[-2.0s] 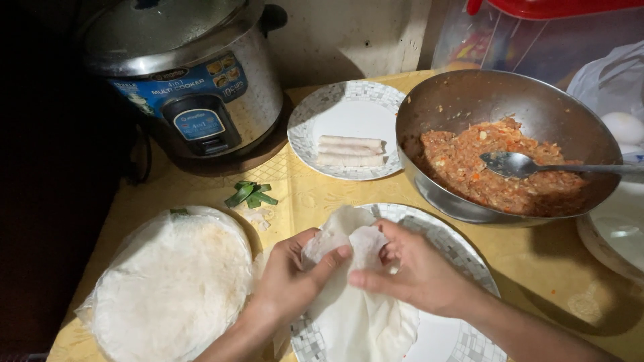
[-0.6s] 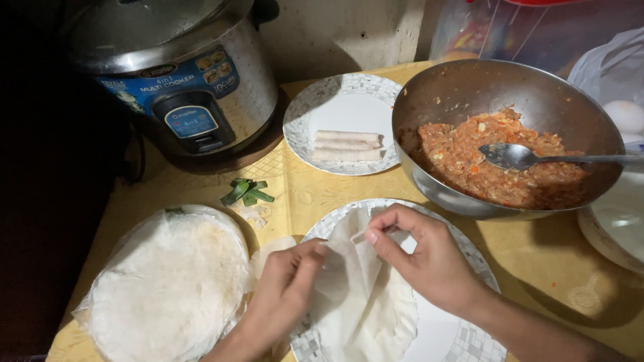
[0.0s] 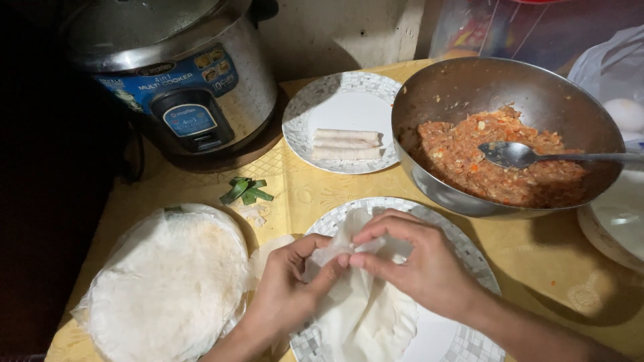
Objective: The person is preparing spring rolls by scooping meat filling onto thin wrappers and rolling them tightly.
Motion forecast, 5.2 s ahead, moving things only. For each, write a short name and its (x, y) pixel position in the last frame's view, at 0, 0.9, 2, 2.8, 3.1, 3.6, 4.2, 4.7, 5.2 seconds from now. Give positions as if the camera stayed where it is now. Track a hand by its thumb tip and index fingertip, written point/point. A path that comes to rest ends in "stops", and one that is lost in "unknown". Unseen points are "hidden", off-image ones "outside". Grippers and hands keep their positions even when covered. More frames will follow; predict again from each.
thin round spring roll wrapper: (362, 292) (369, 305) (370, 295) (376, 296) (377, 268) (361, 272) (362, 280) (369, 299) (373, 287)
crumpled spring roll wrapper: (347, 297) (352, 311) (358, 299) (357, 293) (362, 273) (346, 276) (346, 286) (354, 304) (357, 291)
left hand: (349, 263)/(355, 260) (362, 267)/(365, 271) (360, 261)/(352, 277) (366, 260)/(368, 258) (347, 251)/(343, 276) (318, 243)/(313, 261) (334, 245)/(333, 252) (353, 268)/(356, 259) (335, 259)/(338, 255)
right hand: (351, 263)/(355, 245) (365, 267)/(367, 255) (376, 246)/(373, 212) (357, 259)/(363, 263) (378, 230)/(382, 236) (367, 240)/(387, 243) (373, 235)/(382, 239) (363, 266)/(401, 272) (385, 224)/(421, 238)

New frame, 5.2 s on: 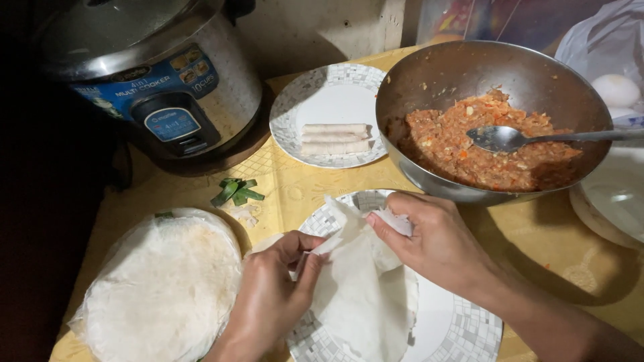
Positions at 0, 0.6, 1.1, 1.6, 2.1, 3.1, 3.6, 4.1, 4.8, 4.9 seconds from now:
thin round spring roll wrapper: (362, 282) (364, 292) (352, 297) (293, 224) (345, 218) (383, 287) (360, 283) (364, 272) (366, 278) (369, 274)
crumpled spring roll wrapper: (347, 287) (350, 295) (338, 300) (282, 224) (334, 228) (365, 295) (336, 290) (336, 283) (328, 287) (328, 286)
left hand: (323, 255)/(327, 251) (353, 251)/(346, 251) (336, 282)/(299, 295) (268, 210)/(249, 272) (294, 235)/(229, 178) (364, 283)/(344, 240) (328, 237)/(303, 260) (311, 232)/(300, 221) (302, 228)/(294, 253) (309, 224)/(288, 250)
right hand: (372, 218)/(408, 230) (351, 278)/(352, 267) (376, 247)/(390, 253) (370, 212)/(391, 240) (387, 204)/(371, 204) (389, 221)/(369, 221) (367, 248)/(369, 230) (376, 235)/(370, 228) (400, 246)/(375, 240) (404, 241)/(387, 225)

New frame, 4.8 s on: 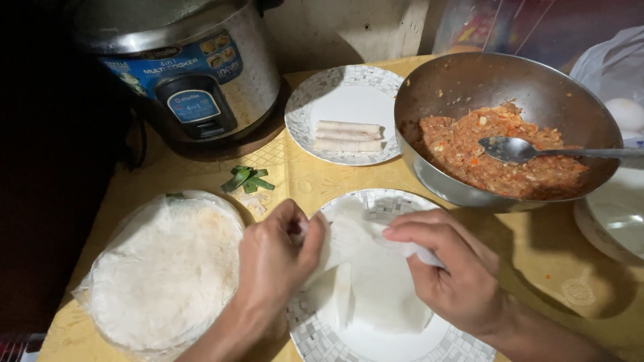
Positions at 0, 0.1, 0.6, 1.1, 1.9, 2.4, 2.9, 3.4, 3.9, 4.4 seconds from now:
thin round spring roll wrapper: (377, 269) (381, 265) (392, 245) (396, 255) (572, 224) (392, 330) (392, 292) (390, 290) (389, 288) (384, 277)
crumpled spring roll wrapper: (337, 277) (337, 275) (349, 280) (345, 289) (192, 275) (157, 261) stops
left hand: (316, 218)/(307, 241) (323, 214)/(300, 238) (344, 254)/(329, 264) (352, 235)/(336, 264) (205, 212)/(208, 235) (334, 270)/(344, 235) (330, 247)/(329, 232) (329, 231)/(332, 214) (317, 280)/(328, 271) (333, 316)/(331, 289)
right hand: (415, 240)/(391, 232) (418, 236)/(404, 218) (428, 201)/(425, 186) (423, 201)/(425, 180) (610, 158)/(593, 156) (382, 222)/(388, 242) (442, 247)/(435, 225) (453, 260)/(453, 244) (434, 253)/(407, 228) (412, 337)/(394, 273)

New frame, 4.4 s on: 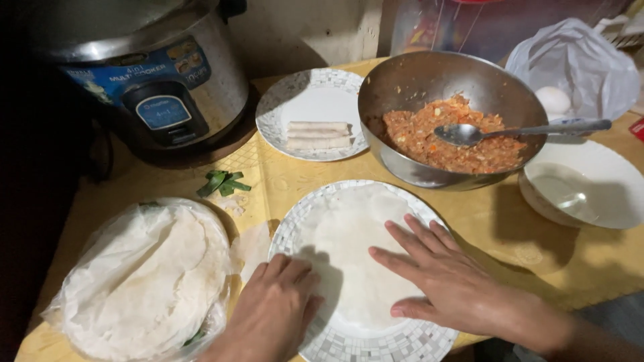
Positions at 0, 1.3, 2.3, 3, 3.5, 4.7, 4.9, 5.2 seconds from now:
long metal spoon: (507, 132) (428, 136) (452, 153) (448, 221) (422, 273) (418, 103) (405, 107) (403, 115)
portion of orange meat filling: hidden hidden hidden (382, 240) (371, 289) (364, 295) stops
left hand: (319, 300)/(315, 276) (308, 257)/(299, 246) (305, 252)/(296, 243) (279, 228)/(316, 193) (356, 280)/(367, 295) (329, 258)/(333, 248) (320, 251)/(323, 244) (320, 244)/(320, 232)
right hand: (393, 312)/(372, 252) (461, 139)/(461, 130) (463, 148)/(479, 140) (473, 210)/(493, 224) (432, 272)/(448, 261) (446, 96)/(453, 94) (427, 74)/(432, 98) (432, 87)/(435, 108)

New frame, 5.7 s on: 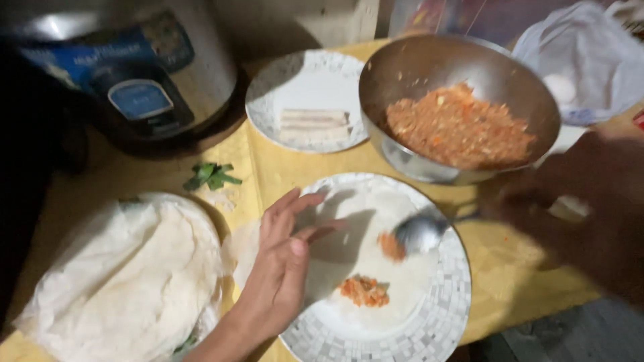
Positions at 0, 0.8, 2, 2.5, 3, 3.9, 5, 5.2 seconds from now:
long metal spoon: (450, 221) (525, 130) (504, 129) stops
portion of orange meat filling: (364, 292) (378, 292) (368, 294) stops
left hand: (302, 244)/(343, 236) (379, 297)/(401, 294) (356, 304)/(360, 279) (361, 301)/(359, 293) (362, 309)/(359, 285) (366, 299)/(365, 276) (356, 299)/(357, 293) (354, 292)/(353, 284)
right hand: (492, 205)/(502, 208) (589, 110)/(606, 114) (380, 316)/(371, 272) (384, 304)/(379, 294) (378, 313)/(379, 278) (395, 312)/(378, 279) (386, 320)/(369, 290) (390, 321)/(383, 295)

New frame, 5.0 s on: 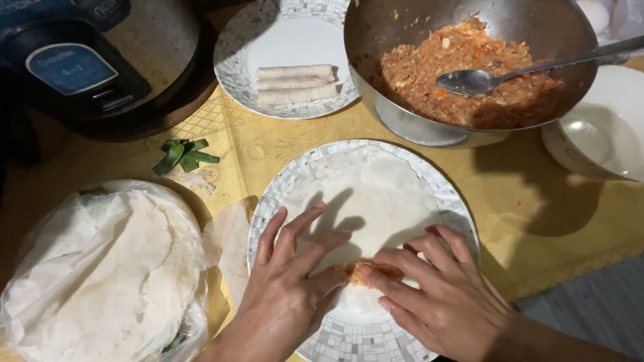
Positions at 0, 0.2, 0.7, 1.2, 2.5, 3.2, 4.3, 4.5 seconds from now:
thin round spring roll wrapper: (362, 223) (362, 223) (362, 223) (362, 223) (362, 223) (367, 222) (370, 213) (368, 210)
portion of orange meat filling: (364, 273) (369, 272) (371, 273) (370, 272) (370, 275) (371, 270) (374, 263) (367, 262)
left hand: (350, 282)/(351, 277) (348, 276)/(346, 268) (370, 281)/(368, 267) (347, 281)/(345, 272) (340, 278)/(341, 256) (356, 284)/(354, 284) (361, 256)/(332, 203) (358, 253)/(329, 190)
right hand: (384, 302)/(365, 272) (388, 304)/(380, 277) (375, 280)/(375, 266) (391, 289)/(410, 274) (395, 315)/(391, 309) (392, 311)/(393, 270) (394, 267)/(386, 210) (382, 284)/(371, 222)

